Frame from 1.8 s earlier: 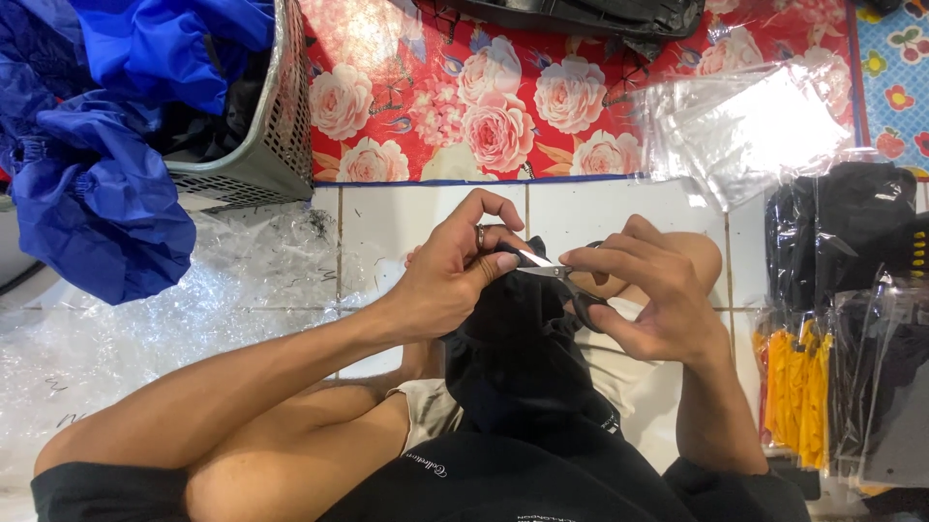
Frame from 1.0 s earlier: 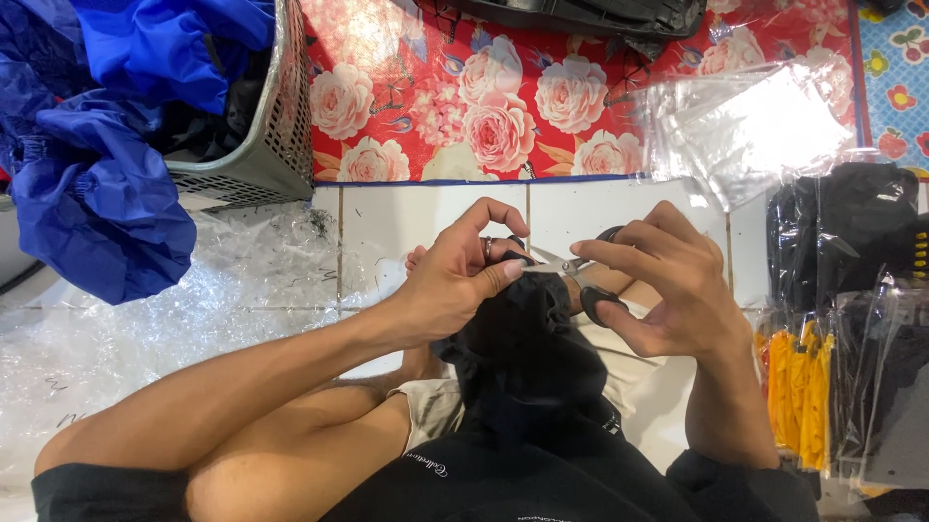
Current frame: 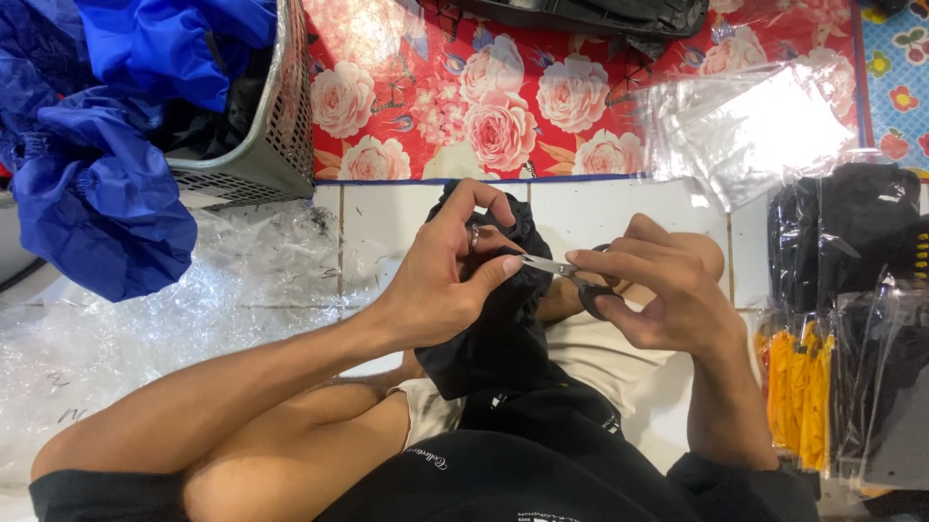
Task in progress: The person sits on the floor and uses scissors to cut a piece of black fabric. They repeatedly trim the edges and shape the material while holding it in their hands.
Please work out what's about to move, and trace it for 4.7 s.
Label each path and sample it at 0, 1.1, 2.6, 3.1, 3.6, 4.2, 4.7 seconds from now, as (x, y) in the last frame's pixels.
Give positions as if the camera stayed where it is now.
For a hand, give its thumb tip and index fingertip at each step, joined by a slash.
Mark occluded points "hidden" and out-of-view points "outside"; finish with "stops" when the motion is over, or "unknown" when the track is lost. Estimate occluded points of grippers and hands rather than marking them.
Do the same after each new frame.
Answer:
black-handled scissors: (569, 271) (558, 273) (573, 231) hidden hidden hidden hidden
black fabric cover with strap: (493, 304) (512, 298) (474, 305) (521, 290) (512, 322) (502, 283) (505, 313)
left hand: (512, 259)/(512, 224) (511, 250)/(511, 221) (495, 231)/(494, 203) (503, 261)/(515, 206) (501, 287)/(504, 206) (493, 277)/(504, 211) (486, 273)/(509, 221)
right hand: (592, 291)/(567, 264) (573, 304)/(558, 264) (577, 246)/(578, 237) (542, 180)/(512, 167) (533, 255)/(525, 249) (544, 254)/(540, 256) (544, 258)/(544, 254)

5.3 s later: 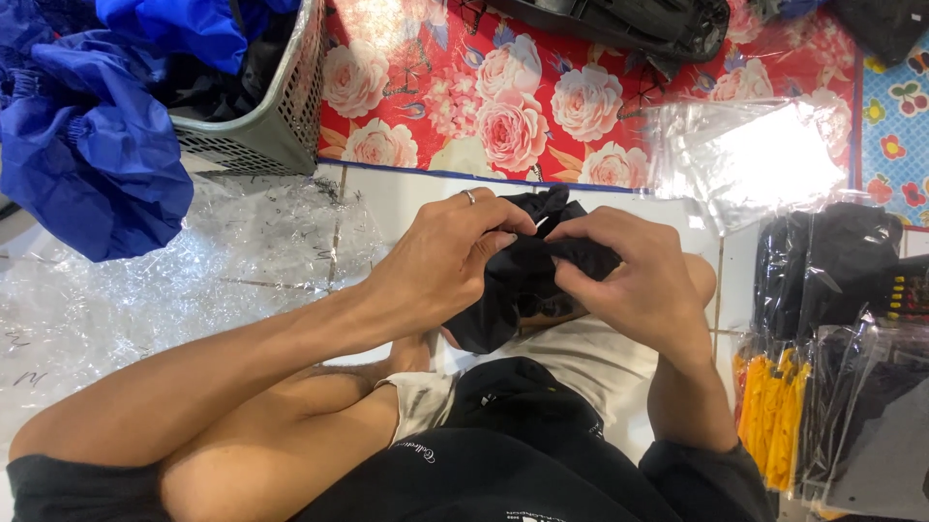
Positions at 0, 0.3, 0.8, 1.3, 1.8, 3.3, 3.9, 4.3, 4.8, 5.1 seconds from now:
black fabric cover with strap: (520, 276) (517, 287) (508, 303) (557, 209) (494, 316) (450, 275) (467, 299) (470, 292) (451, 262) (440, 246)
left hand: (504, 231)/(528, 227) (504, 225)/(527, 221) (507, 230)/(533, 216) (520, 252)/(547, 214) (524, 249)/(492, 243) (514, 260)/(521, 242) (542, 259)/(542, 235) (537, 246)/(545, 239) (520, 248)/(530, 233) (516, 253)/(522, 239)
right hand: (554, 262)/(553, 235) (544, 266)/(545, 243) (531, 256)/(534, 238) (590, 253)/(582, 267) (545, 252)/(559, 264) (525, 240)/(529, 245) (563, 243)/(555, 252) (559, 228)/(552, 247) (529, 243)/(535, 235) (525, 244)/(534, 249)

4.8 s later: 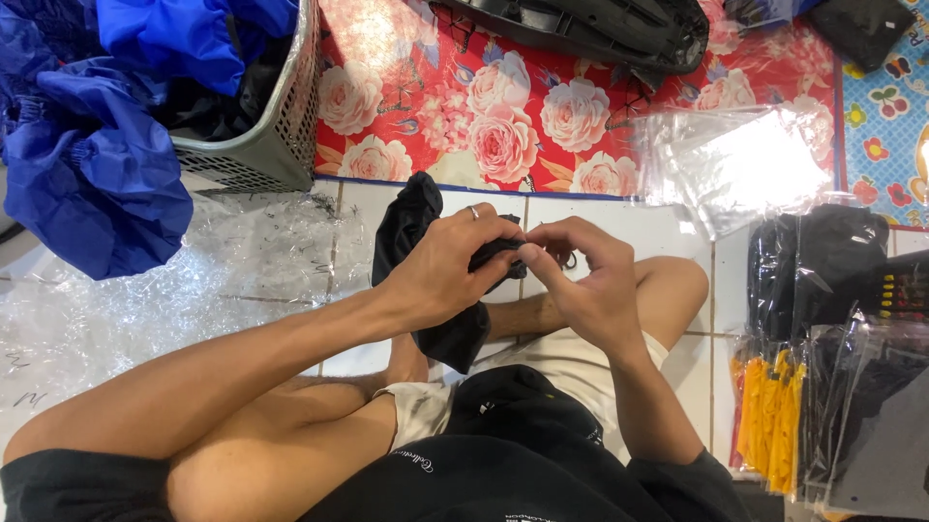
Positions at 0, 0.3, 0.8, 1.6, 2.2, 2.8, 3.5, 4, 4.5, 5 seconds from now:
black-handled scissors: (563, 255) (563, 255) (563, 255) (563, 255) (563, 255) (552, 253) (566, 245) (552, 303) (533, 285) (539, 293)
black fabric cover with strap: (443, 268) (432, 254) (436, 263) (446, 261) (482, 290) (478, 271) (450, 262) (468, 260) stops
left hand: (510, 253)/(519, 239) (506, 258)/(512, 244) (524, 275)/(519, 253) (518, 255)/(524, 243) (500, 233)/(512, 235) (500, 237)/(511, 230) (507, 261)/(503, 248) stops
right hand: (518, 248)/(524, 241) (515, 250)/(524, 254) (528, 246)/(527, 262) (535, 242)/(525, 263) (577, 209)/(567, 229) (544, 274)/(552, 248) (558, 254)/(572, 248) (531, 327)/(530, 280) (516, 313)/(515, 268) (529, 319)/(516, 282)

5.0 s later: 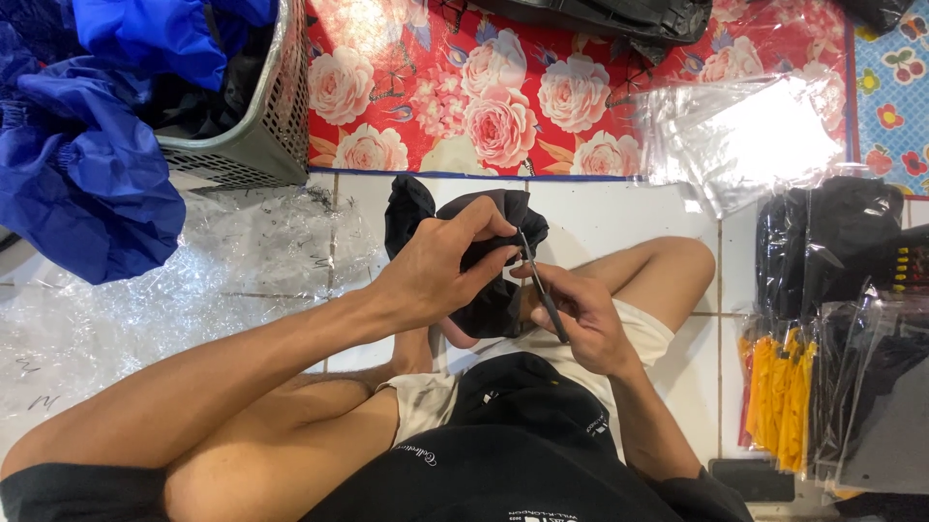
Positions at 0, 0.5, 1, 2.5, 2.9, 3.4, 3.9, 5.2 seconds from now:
black-handled scissors: (540, 286) (539, 287) (558, 269) (545, 285) (536, 281) (536, 280) (557, 263) (541, 273)
right hand: (533, 309)/(518, 271) (534, 311)/(517, 276) (547, 293)/(540, 258) (528, 314)/(528, 271) (526, 308)/(526, 272) (530, 305)/(526, 267) (544, 286)/(545, 252) (548, 284)/(541, 257)

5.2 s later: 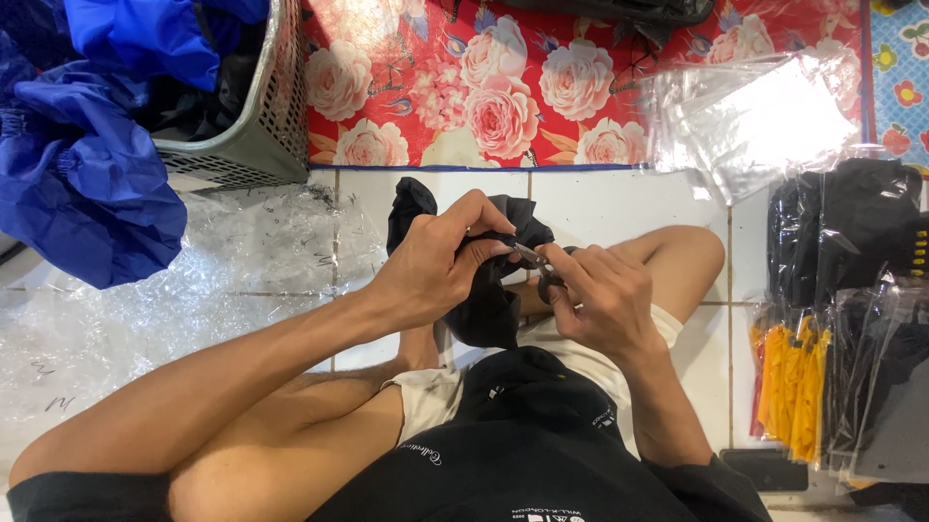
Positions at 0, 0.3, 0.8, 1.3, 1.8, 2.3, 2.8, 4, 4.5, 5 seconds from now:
black-handled scissors: (543, 265) (544, 259) (548, 271) (575, 289) (543, 278) (534, 280) (585, 191) (588, 212) stops
black fabric cover with strap: (476, 264) (473, 264) (474, 258) (466, 242) (475, 269) (494, 265) (484, 282) (466, 265) (521, 266) (512, 302)
left hand: (503, 242)/(511, 232) (502, 241)/(510, 230) (504, 248)/(515, 234) (506, 253)/(511, 240) (503, 256)/(514, 243) (503, 253)/(508, 238) (511, 245)/(513, 227) (483, 191)/(487, 204) (427, 172)/(432, 185) (458, 189)/(448, 176)
right hand: (550, 276)/(542, 249) (552, 271)/(545, 245) (539, 299)/(543, 248) (576, 317)/(544, 284) (528, 316)/(533, 275) (527, 306)/(526, 266) (577, 200)/(586, 195) (486, 278)/(484, 247) (572, 281)/(568, 275) (574, 298)/(543, 272)

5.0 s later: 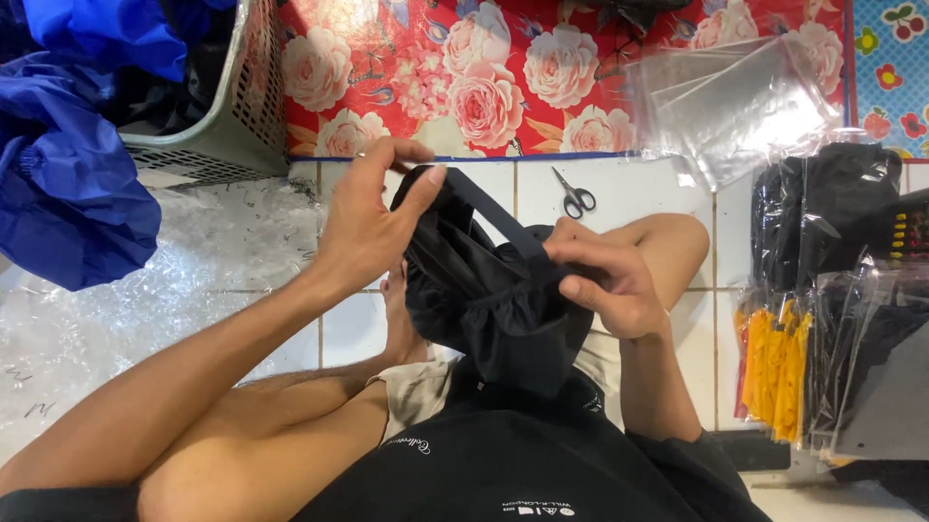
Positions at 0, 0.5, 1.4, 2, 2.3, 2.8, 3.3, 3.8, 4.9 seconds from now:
black fabric cover with strap: (496, 287) (572, 216) (730, 223) (628, 235) (567, 193) (536, 214) (522, 250) (513, 261) (539, 275)
left hand: (440, 172)/(431, 160) (483, 219)/(489, 199) (324, 306)/(341, 286) (431, 323)/(436, 314) (490, 313)/(502, 278) (522, 200)/(519, 170) (526, 229)/(532, 206) (547, 249)/(518, 218) (565, 254)/(536, 204)
right hand: (558, 283)/(528, 257) (668, 185)/(659, 154) (815, 217)/(837, 174) (716, 177)/(715, 137) (629, 163)/(637, 133) (605, 207)/(618, 194) (560, 219)/(577, 194) (559, 246)/(554, 220) (565, 252)/(563, 212)

